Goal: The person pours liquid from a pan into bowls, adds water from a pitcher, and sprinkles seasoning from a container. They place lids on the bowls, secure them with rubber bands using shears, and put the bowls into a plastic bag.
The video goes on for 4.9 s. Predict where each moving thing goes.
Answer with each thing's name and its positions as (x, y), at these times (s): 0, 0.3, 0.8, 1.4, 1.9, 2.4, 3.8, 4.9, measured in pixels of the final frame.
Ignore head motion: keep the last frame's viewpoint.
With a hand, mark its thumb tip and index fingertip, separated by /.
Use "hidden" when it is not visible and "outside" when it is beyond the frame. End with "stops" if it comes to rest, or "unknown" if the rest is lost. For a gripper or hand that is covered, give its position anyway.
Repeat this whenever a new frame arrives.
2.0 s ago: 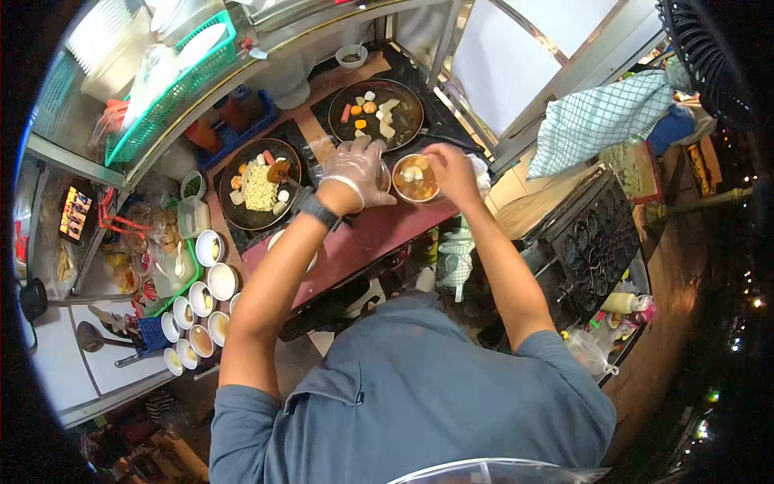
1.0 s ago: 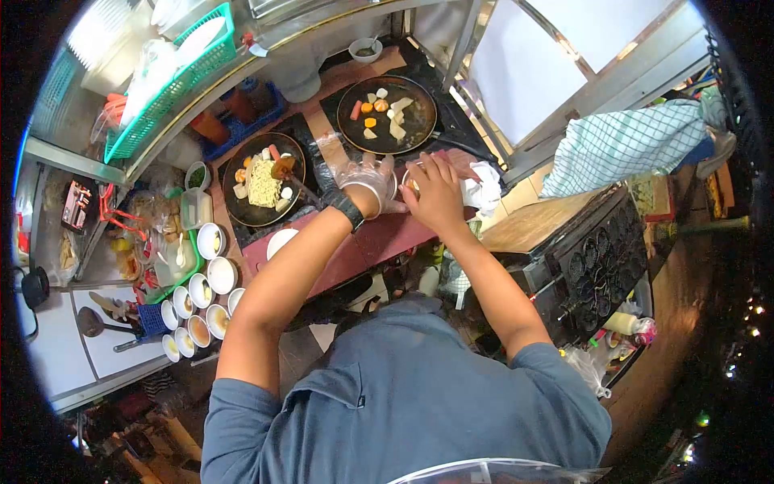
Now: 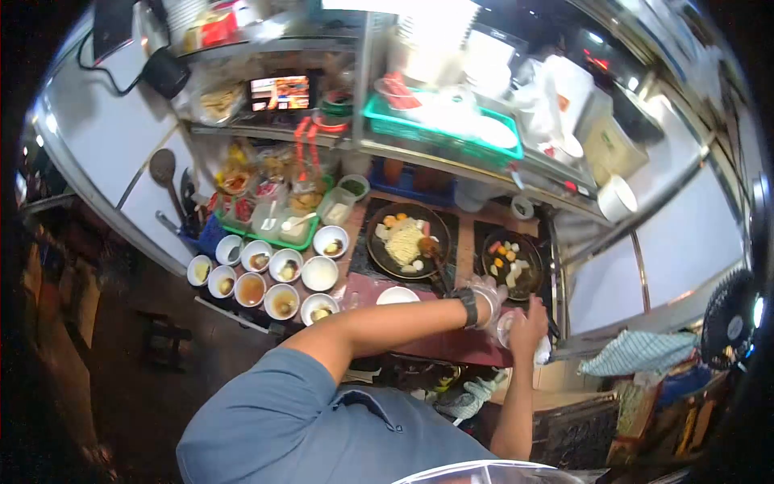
green tape roll: (335, 104) (335, 104) (345, 161) (359, 234) (478, 341) (463, 360) hidden (456, 368)
black-handled scissors: hidden hidden hidden hidden hidden hidden (183, 223) (488, 361)
left hand: (492, 330)/(497, 284) (405, 322)/(404, 292) (298, 253)/(296, 245) (352, 262)/(349, 254) (482, 361)/(472, 350) (465, 367)/(467, 365) (440, 351)/(444, 338) (472, 360)/(475, 345)
right hand: (519, 308)/(531, 293) (386, 249)/(387, 230) (326, 101)/(325, 91) (390, 279)/(396, 252) (524, 305)/(529, 304) (497, 270)/(500, 267) (184, 229)/(185, 220) (490, 370)/(489, 360)

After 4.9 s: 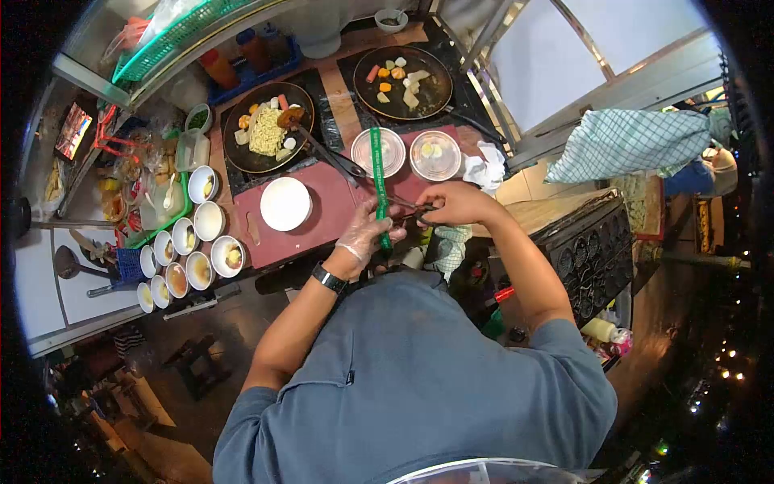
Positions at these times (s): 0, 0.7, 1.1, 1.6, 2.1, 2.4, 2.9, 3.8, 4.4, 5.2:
green tape roll: (385, 234) (379, 236) (367, 251) (350, 253) (357, 262) (365, 266) (325, 242) (327, 232) stops
black-handled scissors: (417, 208) (424, 219) (365, 166) (377, 198) (378, 230) (386, 243) (427, 164) (444, 149) (375, 191) (357, 239)
white paper bowl with lid: (377, 152) (377, 152) (372, 157) (379, 189) (387, 186) stops
left hand: (390, 218)/(389, 197) (389, 233)/(385, 212) (380, 257)/(372, 230) (361, 262)/(355, 228) (358, 280)/(366, 232) (357, 278)/(361, 221) (325, 250)/(327, 206) (329, 235)/(331, 210) (331, 234)/(333, 212) (335, 225)/(338, 220)
right hand: (423, 220)/(421, 206) (444, 235)/(428, 202) (384, 174)/(355, 143) (399, 203)/(367, 180) (361, 245)/(378, 208) (377, 246)/(389, 220) (425, 171)/(432, 151) (433, 158)/(450, 138) (380, 213)/(379, 181) (352, 259)/(362, 250)

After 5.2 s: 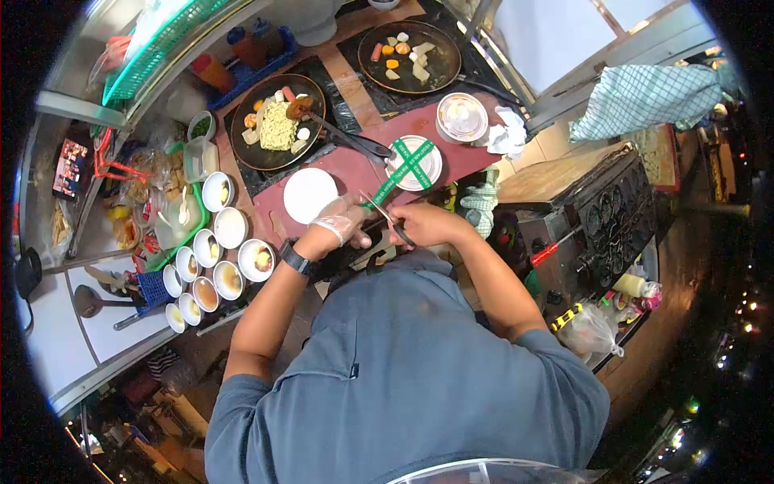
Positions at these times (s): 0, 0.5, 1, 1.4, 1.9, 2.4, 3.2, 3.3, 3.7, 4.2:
green tape roll: (362, 214) (295, 280) (173, 299) (105, 211) (93, 173) (84, 134) stops
green tape roll: hidden hidden hidden (33, 231) (114, 299) (183, 281) (191, 327) (203, 339) (203, 352) (223, 348)
black-handled scissors: (391, 220) (259, 258) (76, 159) (41, 244) (166, 362) (209, 355) (214, 333) (211, 341) (210, 343) (233, 331)
left hand: (368, 209)/(368, 203) (282, 290)/(288, 266) (177, 328)/(156, 308) (102, 227)/(84, 211) (93, 116)/(78, 94) (153, 264)/(164, 253) (169, 305)/(180, 294) (183, 316)/(189, 303) (185, 330)/(191, 317) (201, 323)/(212, 314)
right hand: (389, 242)/(397, 231) (273, 265)/(237, 253) (81, 147)/(71, 153) (41, 221)/(35, 228) (169, 343)/(152, 351) (209, 340)/(175, 338) (204, 347)/(190, 314) (200, 350)/(184, 318) (203, 358)/(193, 332) (220, 351)/(223, 332)

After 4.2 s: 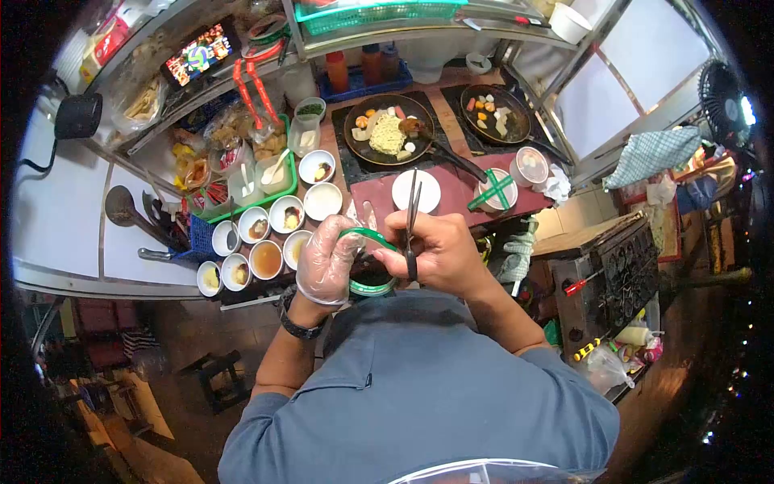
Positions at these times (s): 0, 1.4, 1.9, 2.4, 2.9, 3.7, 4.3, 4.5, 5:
green tape roll: (368, 261) (539, 216) (529, 216) (533, 205) (526, 218) (545, 206) (500, 141) (498, 146) (492, 140)
black-handled scissors: (410, 234) (564, 122) (549, 126) (538, 162) (552, 210) (559, 191) (559, 169) (566, 172) (518, 164)
left hand: (354, 229)/(357, 232) (539, 227)/(537, 232) (534, 222)/(532, 228) (538, 214)/(535, 219) (536, 218)/(526, 207) (550, 214)/(546, 190) (504, 139)/(499, 138) stops
right hand: (378, 255)/(388, 238) (562, 130)/(567, 121) (544, 136)/(547, 128) (541, 173)/(540, 150) (556, 225)/(563, 217) (551, 194)/(554, 187) (558, 171)/(561, 165) (559, 173)/(564, 167) (514, 140)/(505, 169)

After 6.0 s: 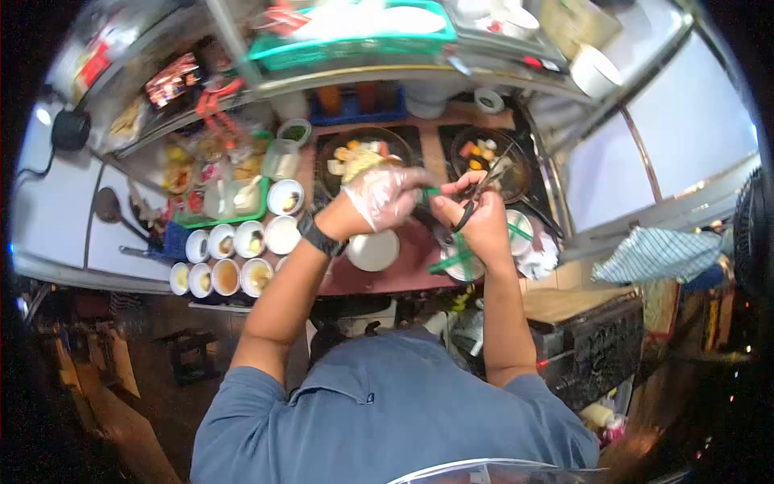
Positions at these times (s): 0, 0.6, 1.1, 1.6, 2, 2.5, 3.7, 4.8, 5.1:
green tape roll: (427, 196) (187, 184) (214, 177) (224, 187) (210, 200) (196, 179) (219, 200) (231, 192) (236, 192)
black-handled scissors: (478, 190) (123, 129) (151, 169) (210, 187) (173, 194) (135, 121) (181, 198) (209, 191) (212, 192)
left hand: (415, 193)/(429, 182) (188, 190)/(170, 169) (215, 184)/(208, 169) (220, 192)/(215, 178) (207, 208)/(202, 189) (197, 186)/(179, 162) (217, 208)/(211, 192) (228, 196)/(218, 182) (232, 197)/(225, 184)
right hand: (439, 197)/(457, 184) (147, 118)/(143, 113) (177, 188)/(186, 160) (221, 203)/(240, 181) (202, 210)/(203, 189) (163, 118)/(150, 113) (211, 216)/(213, 195) (227, 209)/(247, 189) (231, 214)/(247, 189)

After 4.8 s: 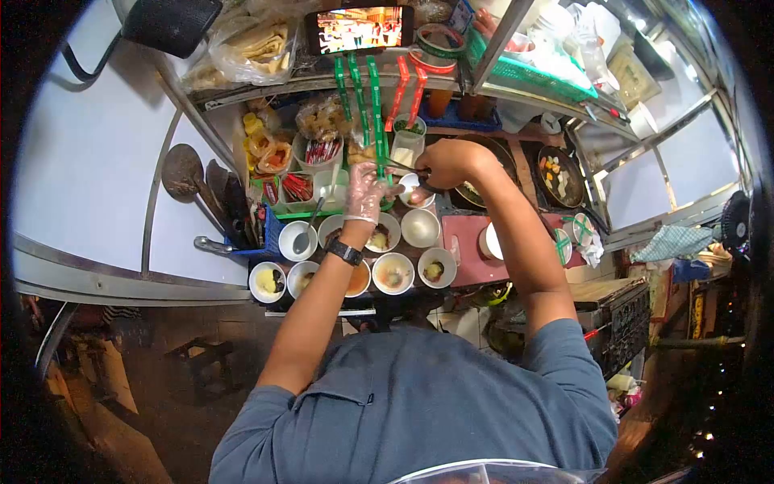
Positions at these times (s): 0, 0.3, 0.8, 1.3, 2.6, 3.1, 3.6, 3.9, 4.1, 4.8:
green tape roll: (382, 178) (381, 178) (386, 181) (398, 143) (478, 35) (448, 37) (448, 37) (448, 37) hidden hidden
black-handled scissors: (415, 171) (411, 173) (383, 151) (393, 48) (460, 260) (508, 241) (276, 258) (242, 230) (290, 224) hidden
left hand: (386, 181)/(371, 164) (382, 183)/(373, 168) (393, 190)/(379, 163) (405, 153)/(383, 129) (473, 41)/(471, 20) (468, 152)/(455, 133) (265, 238)/(279, 225) (218, 231)/(256, 208) (324, 251)/(340, 229) (551, 250)/(546, 257)
right hand: (416, 194)/(428, 176) (413, 201)/(419, 176) (400, 160)/(391, 147) (405, 52)/(397, 38) (456, 280)/(452, 248) (476, 259)/(513, 208) (388, 297)/(382, 252) (475, 290)/(477, 258) (583, 249)/(583, 241) (578, 221)/(571, 203)

